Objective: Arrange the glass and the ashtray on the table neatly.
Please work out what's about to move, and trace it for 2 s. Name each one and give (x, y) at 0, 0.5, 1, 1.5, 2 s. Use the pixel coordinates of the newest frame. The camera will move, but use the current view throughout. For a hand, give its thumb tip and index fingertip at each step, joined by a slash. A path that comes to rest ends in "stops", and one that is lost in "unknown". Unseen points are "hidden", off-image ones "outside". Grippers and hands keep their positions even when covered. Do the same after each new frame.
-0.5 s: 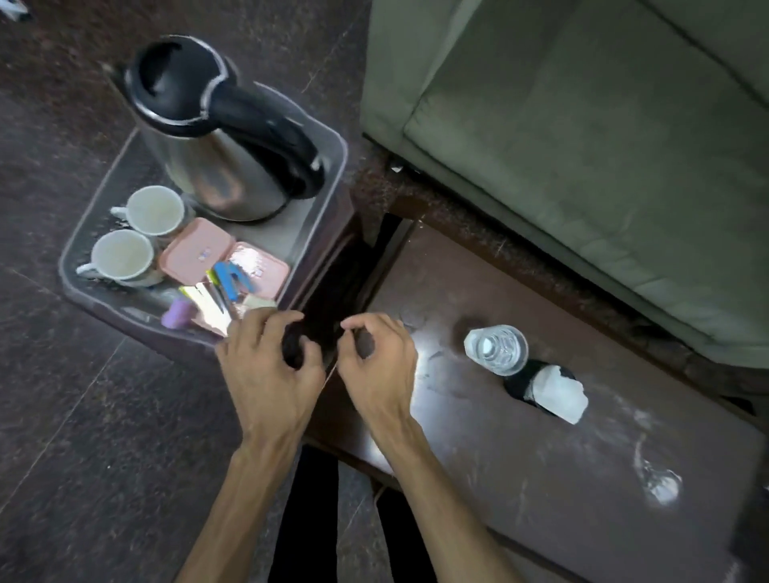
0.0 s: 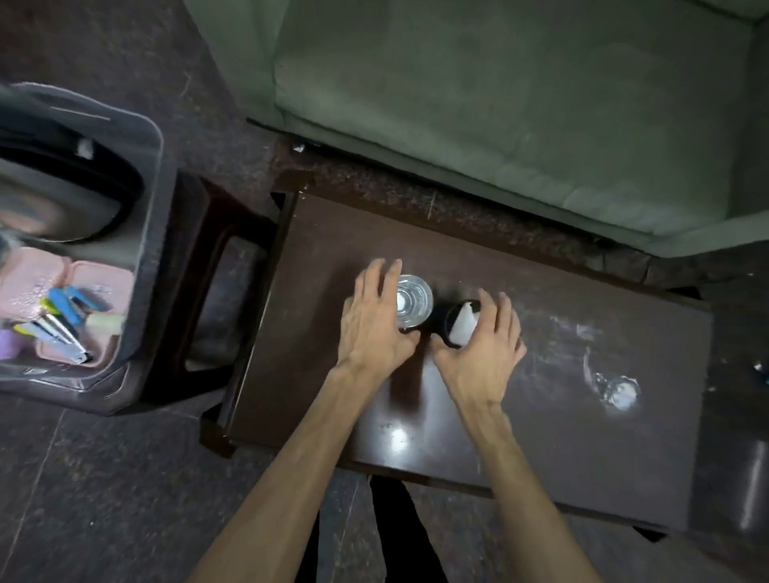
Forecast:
clear drinking glass: (408, 302) (411, 301) (411, 303) (390, 339) (383, 345)
black ashtray with white tissue: (465, 325) (475, 325) (468, 326) (444, 354) (440, 358)
left hand: (419, 335)/(395, 263) (418, 327)/(409, 267) (417, 329)/(408, 271) (398, 365)/(385, 308) (394, 371)/(372, 322)
right hand: (434, 339)/(479, 297) (461, 328)/(525, 294) (446, 339)/(503, 297) (427, 376)/(467, 327) (422, 384)/(463, 334)

